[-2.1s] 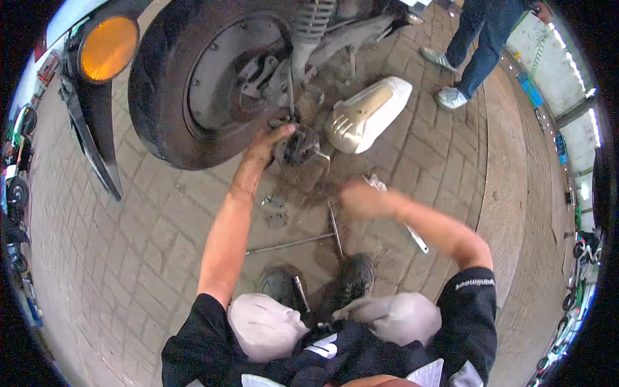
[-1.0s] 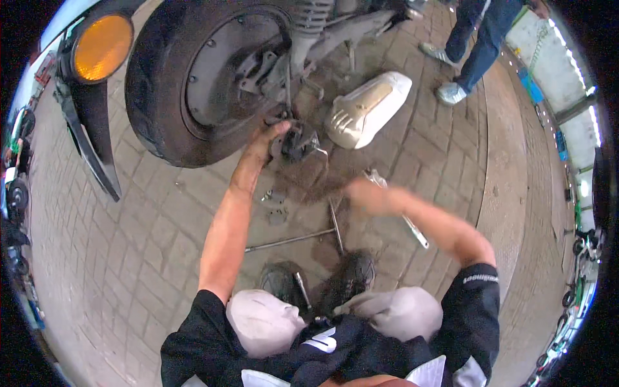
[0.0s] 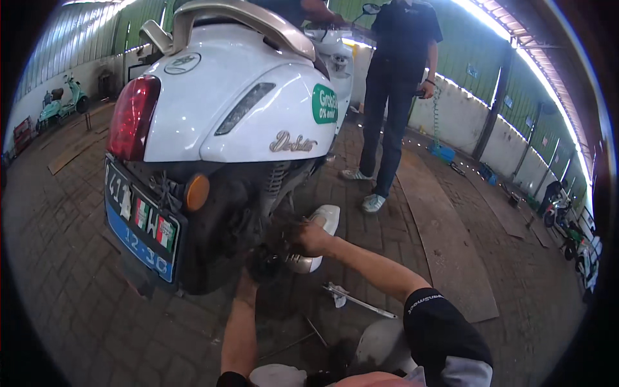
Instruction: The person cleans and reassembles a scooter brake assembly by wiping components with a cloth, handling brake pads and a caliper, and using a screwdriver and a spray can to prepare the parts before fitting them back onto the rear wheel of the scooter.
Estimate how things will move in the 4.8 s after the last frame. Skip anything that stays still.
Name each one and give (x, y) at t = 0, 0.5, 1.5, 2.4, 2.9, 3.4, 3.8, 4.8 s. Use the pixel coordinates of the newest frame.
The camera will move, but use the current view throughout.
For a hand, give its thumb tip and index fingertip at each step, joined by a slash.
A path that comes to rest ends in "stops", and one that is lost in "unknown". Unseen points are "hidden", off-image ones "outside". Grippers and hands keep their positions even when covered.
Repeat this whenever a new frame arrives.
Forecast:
silver L-shaped hex key: (287, 246) (293, 234) (292, 263) (291, 262) (296, 267) (298, 267) (280, 291) (289, 279)
left hand: (272, 259)/(273, 250) (256, 261)/(267, 251) (257, 251)/(265, 250) (260, 251)/(264, 249) (268, 256)/(261, 251) (270, 256)/(263, 251) (267, 256)/(258, 250) (269, 255)/(266, 251)
right hand: (299, 252)/(287, 241) (296, 266)/(283, 259) (306, 267)/(299, 257) (304, 257)/(294, 255) (321, 267)/(317, 261) (320, 286)/(315, 276) (311, 290)/(306, 281) (297, 304)/(286, 295)

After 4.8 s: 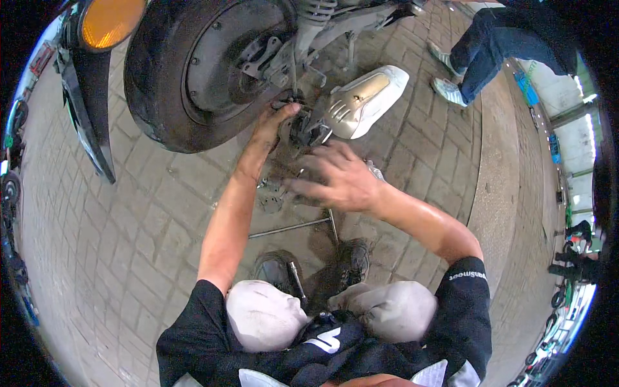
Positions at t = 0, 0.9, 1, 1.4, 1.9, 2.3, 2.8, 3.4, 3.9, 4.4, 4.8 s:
dark metal brake caliper: (304, 126) (307, 119) (293, 130) (297, 125) (308, 120) (296, 122) (298, 124) (305, 121) (338, 101) stops
silver L-shaped hex key: (315, 152) (307, 118) (306, 114) (302, 97) (304, 85) (305, 75) (282, 81) (350, 38) (369, 155) (365, 139) (358, 132)
left hand: (300, 106)/(299, 98) (298, 104)/(295, 92) (295, 104)/(292, 92) (294, 103)/(292, 90) (305, 97)/(301, 88) (290, 96)/(293, 92) (278, 91)/(302, 93) (289, 93)/(303, 92) (332, 84)/(314, 81) (335, 80)/(313, 80) (328, 80)/(319, 82)
right hand: (316, 192)/(302, 177) (302, 54)/(299, 69) (286, 80)/(288, 77) (292, 115)/(297, 104) (321, 96)/(323, 78) (307, 103)/(320, 85) (311, 109)/(314, 98) (350, 70)/(350, 77) (378, 184)/(377, 170) (373, 158)/(369, 139) (362, 147)/(356, 136)

